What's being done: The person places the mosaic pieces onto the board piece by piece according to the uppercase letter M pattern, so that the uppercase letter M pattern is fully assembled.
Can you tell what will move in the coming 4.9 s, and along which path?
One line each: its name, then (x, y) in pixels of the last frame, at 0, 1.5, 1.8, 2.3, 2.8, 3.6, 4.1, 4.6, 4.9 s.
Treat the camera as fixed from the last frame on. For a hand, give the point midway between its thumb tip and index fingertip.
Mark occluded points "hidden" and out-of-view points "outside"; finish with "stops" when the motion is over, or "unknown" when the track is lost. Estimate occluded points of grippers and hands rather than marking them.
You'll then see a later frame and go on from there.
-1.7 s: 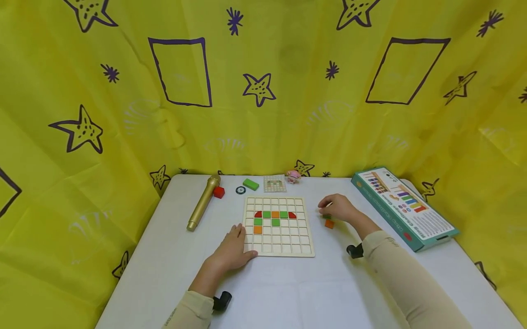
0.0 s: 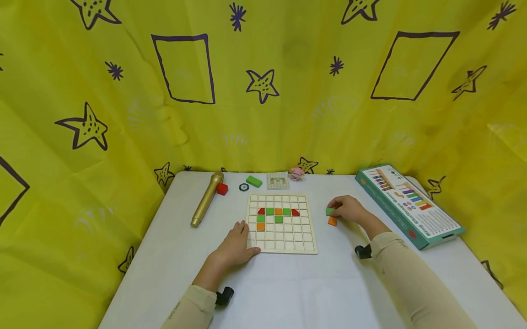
green square mosaic tile: (329, 211) (303, 212) (298, 213) (290, 217) (288, 218) (296, 220) stops
right hand: (334, 212) (307, 208) (302, 211) (295, 214) (293, 215) (301, 217) (301, 219) (304, 217) (311, 216)

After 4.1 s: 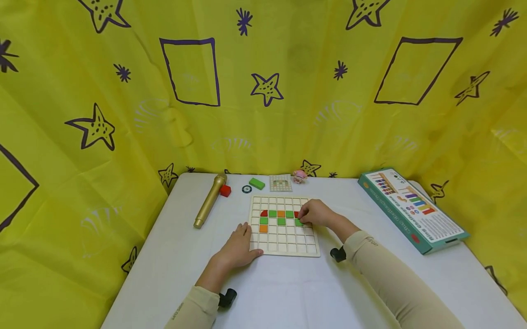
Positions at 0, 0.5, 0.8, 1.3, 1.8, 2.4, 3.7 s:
right hand: (304, 222) (307, 219) (314, 218) (326, 219) (335, 223) (337, 225) unknown

